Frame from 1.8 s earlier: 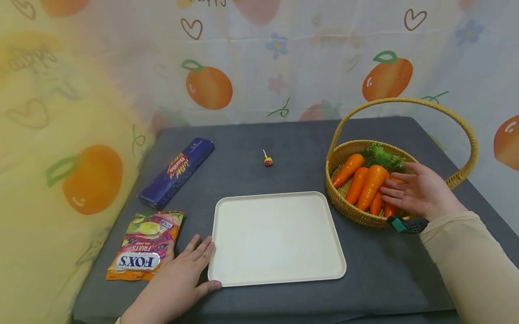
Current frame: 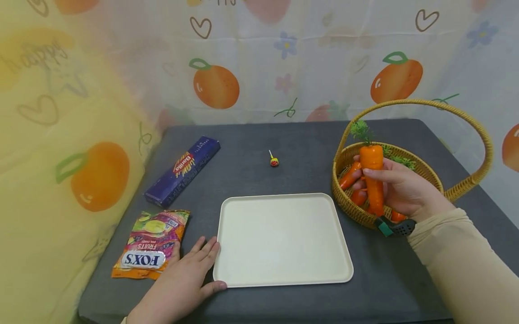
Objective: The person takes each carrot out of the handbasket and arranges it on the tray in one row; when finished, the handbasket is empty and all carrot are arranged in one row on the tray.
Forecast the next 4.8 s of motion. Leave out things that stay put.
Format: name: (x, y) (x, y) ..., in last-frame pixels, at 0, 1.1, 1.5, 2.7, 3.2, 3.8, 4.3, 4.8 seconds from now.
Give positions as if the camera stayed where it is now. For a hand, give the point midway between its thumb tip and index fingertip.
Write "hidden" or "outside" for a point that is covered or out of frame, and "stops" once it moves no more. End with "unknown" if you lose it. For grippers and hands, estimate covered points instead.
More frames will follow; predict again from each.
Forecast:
orange carrot with green top: (373, 176) (275, 209) (253, 225) (231, 231) stops
right hand: (351, 168) (263, 190) (248, 204) (247, 210) (312, 164) (383, 147) (380, 154) (372, 156)

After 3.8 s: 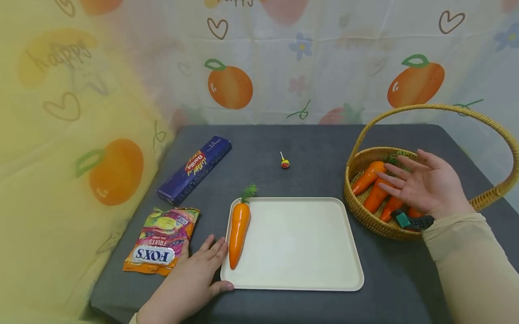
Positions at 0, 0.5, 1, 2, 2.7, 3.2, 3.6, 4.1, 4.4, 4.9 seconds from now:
orange carrot with green top: (369, 176) (369, 176) (369, 176) (363, 169) (371, 164) (333, 201) (289, 229) (263, 234) (253, 234) (253, 234)
right hand: (399, 152) (396, 160) (387, 162) (358, 155) (359, 151) (319, 183) (282, 206) (268, 216) (266, 216) (272, 214)

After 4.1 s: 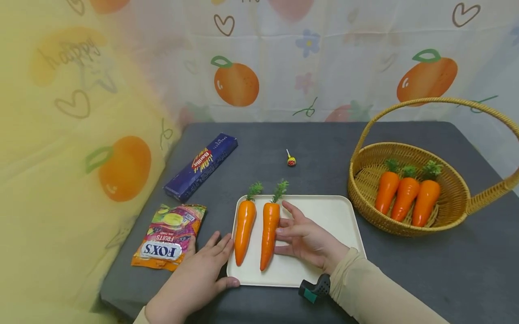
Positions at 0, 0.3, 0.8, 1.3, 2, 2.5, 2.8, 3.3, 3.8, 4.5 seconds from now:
orange carrot with green top: (269, 232) (259, 232) stops
orange carrot with green top: (387, 192) (387, 192) (387, 192) (387, 192) (387, 192) (387, 192) (387, 192) (373, 184) (365, 182) (362, 180)
right hand: (274, 213) (272, 214) (278, 211) (303, 185) (410, 143) (421, 160) (411, 162) (392, 162) (374, 163) (349, 174)

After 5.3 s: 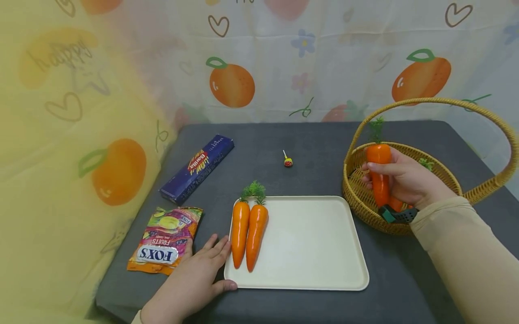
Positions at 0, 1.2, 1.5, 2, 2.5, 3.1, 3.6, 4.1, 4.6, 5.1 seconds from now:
orange carrot with green top: (379, 173) (312, 223) (299, 228) (280, 233) (272, 232) stops
orange carrot with green top: (398, 196) (398, 196) (398, 196) (398, 196) (398, 196) (398, 196) (398, 196) (398, 196) (398, 196) (377, 188)
right hand: (361, 159) (294, 201) (287, 204) (283, 207) (281, 211) (291, 208) (343, 178) (419, 157) (429, 169) (403, 164)

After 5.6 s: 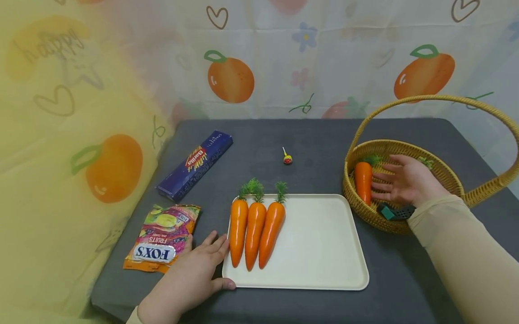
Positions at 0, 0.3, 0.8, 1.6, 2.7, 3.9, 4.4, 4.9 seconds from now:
orange carrot with green top: (363, 182) (360, 181) (363, 178) (372, 169) (360, 187) (297, 232) (289, 232) (292, 233)
right hand: (383, 159) (374, 158) (352, 160) (357, 148) (344, 165) (289, 204) (290, 210) (295, 210)

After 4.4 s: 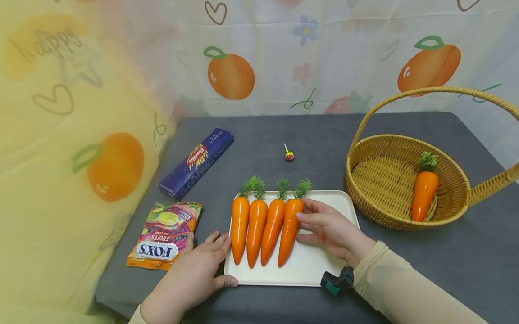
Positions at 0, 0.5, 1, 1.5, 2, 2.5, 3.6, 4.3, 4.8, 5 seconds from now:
orange carrot with green top: (424, 194) (424, 194) (424, 194) (424, 194) (424, 194) (424, 194) (377, 188) (362, 183) (358, 177) (359, 173)
right hand: (291, 207) (297, 207) (307, 197) (324, 181) (384, 160) (459, 152) (412, 158) (376, 159) (351, 160) (352, 155)

